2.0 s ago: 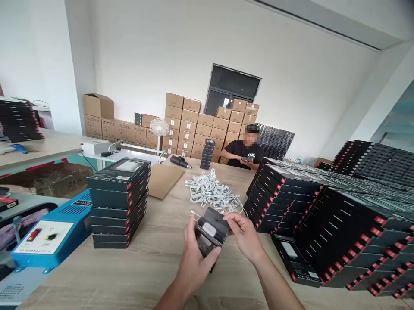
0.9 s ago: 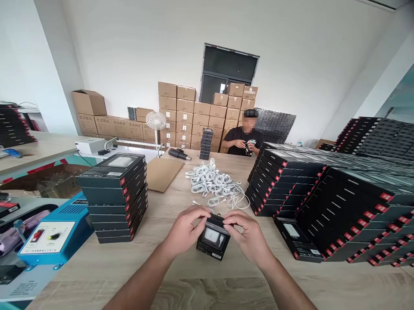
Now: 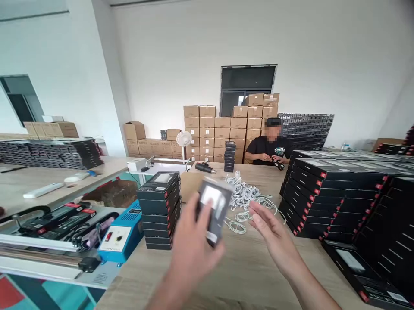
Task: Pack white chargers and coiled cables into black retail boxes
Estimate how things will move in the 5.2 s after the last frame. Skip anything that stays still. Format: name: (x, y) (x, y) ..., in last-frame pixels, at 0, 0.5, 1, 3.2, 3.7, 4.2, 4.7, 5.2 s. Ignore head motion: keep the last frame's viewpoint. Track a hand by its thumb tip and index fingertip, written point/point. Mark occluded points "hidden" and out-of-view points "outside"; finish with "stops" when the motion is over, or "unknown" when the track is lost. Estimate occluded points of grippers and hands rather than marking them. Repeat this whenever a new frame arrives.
black retail box: (212, 211) (184, 192) (153, 172) stops
black retail box: (359, 272) (359, 272) (341, 256) hidden hidden (214, 238) (197, 245) (197, 245)
clear tray with white charger: hidden hidden hidden hidden hidden (251, 232) (251, 273) (247, 277)
right hand: (254, 217)/(252, 204) (313, 253)/(311, 242) (344, 276)/(349, 259) unknown

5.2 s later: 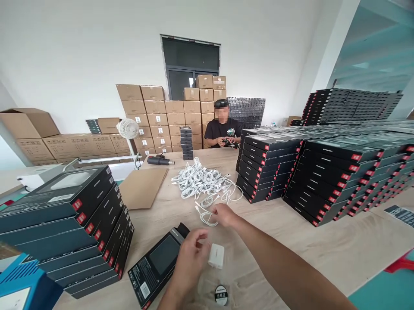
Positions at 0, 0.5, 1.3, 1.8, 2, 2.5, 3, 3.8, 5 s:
coiled white cable: (208, 217) (205, 217) (209, 223) (206, 221) (204, 221) (215, 226) (216, 225) (212, 224) (204, 220)
left hand: (209, 239)/(210, 233) (205, 217)/(207, 221) (210, 219)/(213, 233) (206, 216)/(204, 236) (202, 213)/(202, 235) (212, 222)/(204, 243) (204, 223)/(198, 246) (199, 220)/(200, 241) (199, 219)/(202, 222)
right hand: (207, 217)/(214, 218) (208, 222)/(211, 222) (225, 204)/(219, 208) (219, 206)/(220, 216) (222, 204)/(219, 214) (222, 210)/(223, 214) (221, 219)/(224, 227) (208, 213)/(208, 220) (204, 217)/(202, 216)

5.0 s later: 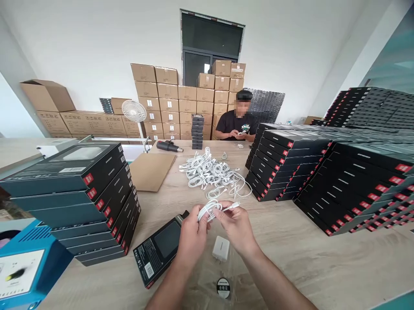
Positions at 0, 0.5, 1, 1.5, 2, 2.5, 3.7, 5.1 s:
clear tray with white charger: (221, 263) (221, 263) (221, 263) (221, 263) (221, 263) (221, 263) (221, 263) (227, 218)
coiled white cable: (210, 211) (206, 211) (205, 212) (204, 218) (212, 217) (208, 215) (210, 215) (236, 231)
left hand: (208, 211)/(210, 213) (203, 216)/(206, 217) (209, 210)/(209, 221) (211, 217)/(208, 228) (216, 216)/(211, 229) (210, 217)/(210, 227) (215, 213)/(216, 226) (236, 224)/(235, 218)
right hand: (215, 209)/(212, 208) (209, 209)/(209, 208) (216, 222)/(216, 231) (209, 211)/(202, 207) (229, 199)/(227, 199) (214, 218)/(209, 199) (214, 219)/(213, 205) (243, 217)/(238, 219)

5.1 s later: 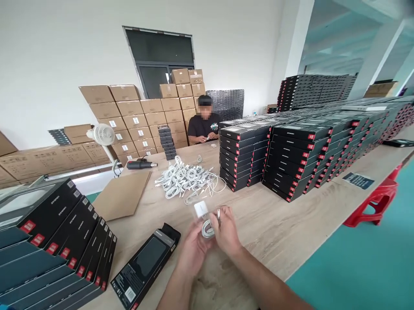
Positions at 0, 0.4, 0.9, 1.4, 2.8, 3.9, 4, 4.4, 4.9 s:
clear tray with white charger: (204, 218) (193, 218) (192, 223) (190, 222) (188, 226) (184, 232) (185, 232) (187, 231) (181, 232)
coiled white cable: (209, 227) (200, 226) (197, 232) (197, 231) (197, 236) (192, 244) (193, 244) (194, 242) (187, 243)
left hand: (206, 221)/(207, 215) (194, 224)/(192, 222) (197, 224)/(192, 224) (193, 224)/(188, 224) (189, 228)/(188, 215) (189, 228)/(186, 215) (189, 229)/(186, 213) (186, 232)/(184, 216) (180, 231)/(178, 219)
right hand: (213, 213)/(211, 216) (209, 214)/(203, 206) (202, 223)/(200, 212) (204, 229)/(199, 214) (203, 210)/(202, 209) (196, 217)/(192, 217) (197, 217)/(192, 218) (199, 218)/(188, 216) (195, 222)/(182, 214)

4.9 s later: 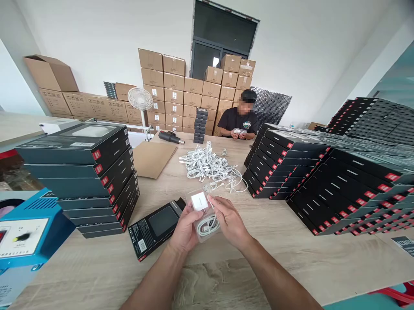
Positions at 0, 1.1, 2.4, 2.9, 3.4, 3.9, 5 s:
black retail box: (157, 229) (157, 229) (157, 229) (157, 229) (157, 229) (166, 225) (202, 224)
clear tray with white charger: (202, 213) (202, 216) (207, 209) (214, 210) (224, 228) (225, 204) (231, 195)
coiled white cable: (207, 226) (205, 229) (211, 222) (216, 225) (220, 246) (212, 207) (219, 207)
left hand: (205, 212)/(204, 199) (205, 219)/(204, 203) (209, 226)/(214, 206) (217, 224)/(220, 205) (218, 245)/(227, 224) (183, 227)/(185, 202) (213, 227)/(212, 187)
right hand: (217, 208)/(208, 196) (216, 214)/(209, 198) (220, 212)/(215, 194) (227, 217)/(230, 195) (243, 215)/(239, 194) (241, 206)/(241, 198) (258, 194)/(246, 184)

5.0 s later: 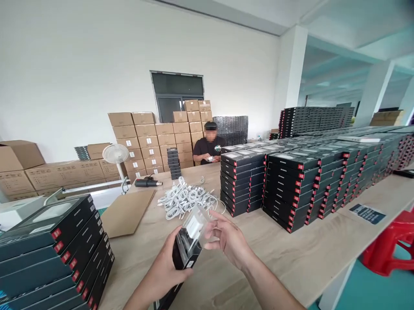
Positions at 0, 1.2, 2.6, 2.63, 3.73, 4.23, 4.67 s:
black retail box: (176, 267) (180, 253) (183, 275) (184, 274) (47, 211) (52, 209) (55, 208)
clear tray with white charger: (195, 228) (179, 247) (182, 275) (182, 275) hidden hidden hidden
left hand: (188, 267)/(183, 225) (171, 248)/(156, 224) (171, 260)/(178, 257) (171, 260)/(178, 258) (59, 229)/(45, 210) unknown
right hand: (214, 219)/(208, 212) (197, 233)/(188, 239) (190, 252)/(188, 255) (191, 252)/(188, 256) (202, 257)/(199, 253) (204, 259)/(197, 254) (185, 227)/(178, 222)

